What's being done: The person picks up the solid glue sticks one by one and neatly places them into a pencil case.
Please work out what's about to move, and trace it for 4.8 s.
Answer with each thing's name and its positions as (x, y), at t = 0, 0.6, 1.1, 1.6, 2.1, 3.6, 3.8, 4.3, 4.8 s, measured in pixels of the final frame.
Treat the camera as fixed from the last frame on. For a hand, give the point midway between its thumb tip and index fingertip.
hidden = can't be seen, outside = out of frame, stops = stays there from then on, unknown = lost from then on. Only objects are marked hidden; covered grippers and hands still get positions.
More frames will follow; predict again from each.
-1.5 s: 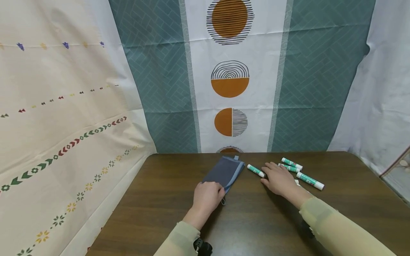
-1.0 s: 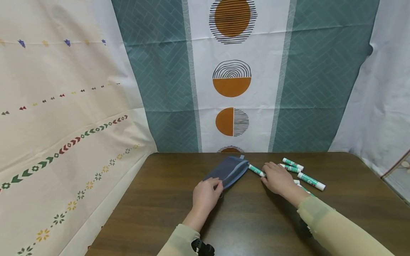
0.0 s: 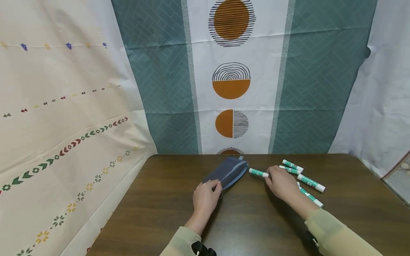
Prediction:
small green and white glue stick: (259, 173) (249, 176) (240, 177) (233, 178) (227, 181) (218, 179) stops
right hand: (265, 177) (256, 181) (246, 182) (239, 184) (232, 186) (222, 183) (222, 183) (225, 185) (224, 186)

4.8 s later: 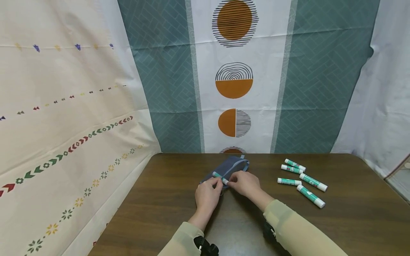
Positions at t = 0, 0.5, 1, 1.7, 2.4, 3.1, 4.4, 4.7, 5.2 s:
right hand: (227, 184) (227, 184) (227, 184) (227, 183) (234, 182) (253, 183) (294, 189) (303, 192) (313, 197)

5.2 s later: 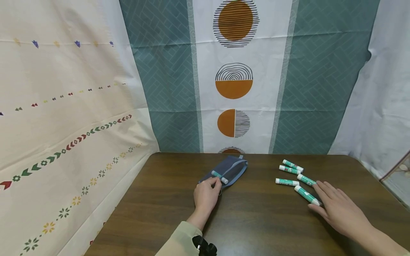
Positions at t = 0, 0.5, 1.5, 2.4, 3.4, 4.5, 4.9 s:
large green and white glue stick: (307, 196) (307, 196) (308, 196) (306, 195) (298, 184) (260, 173) (247, 174)
right hand: (310, 197) (313, 201) (317, 208) (317, 204) (307, 194) (268, 180) (254, 180)

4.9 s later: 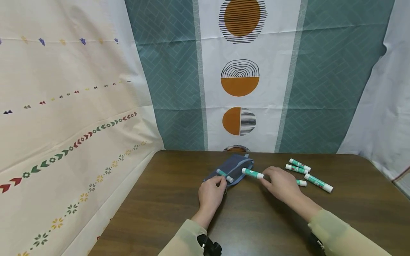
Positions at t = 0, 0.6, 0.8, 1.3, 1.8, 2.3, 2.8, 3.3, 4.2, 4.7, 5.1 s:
large green and white glue stick: (252, 174) (239, 173) (237, 173) (231, 172) stops
right hand: (260, 180) (246, 178) (243, 178) (237, 179) (234, 178) (233, 178) (233, 178) (234, 178) (252, 176) (265, 176) (275, 175)

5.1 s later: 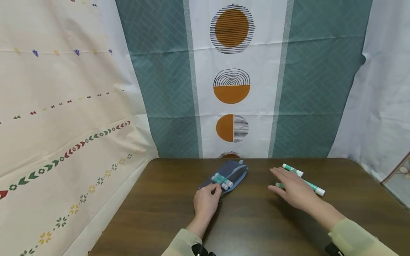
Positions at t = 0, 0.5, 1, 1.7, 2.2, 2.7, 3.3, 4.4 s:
right hand: (269, 179) (280, 178) (293, 181) (309, 183) (315, 186) (319, 188) (317, 189) (319, 192)

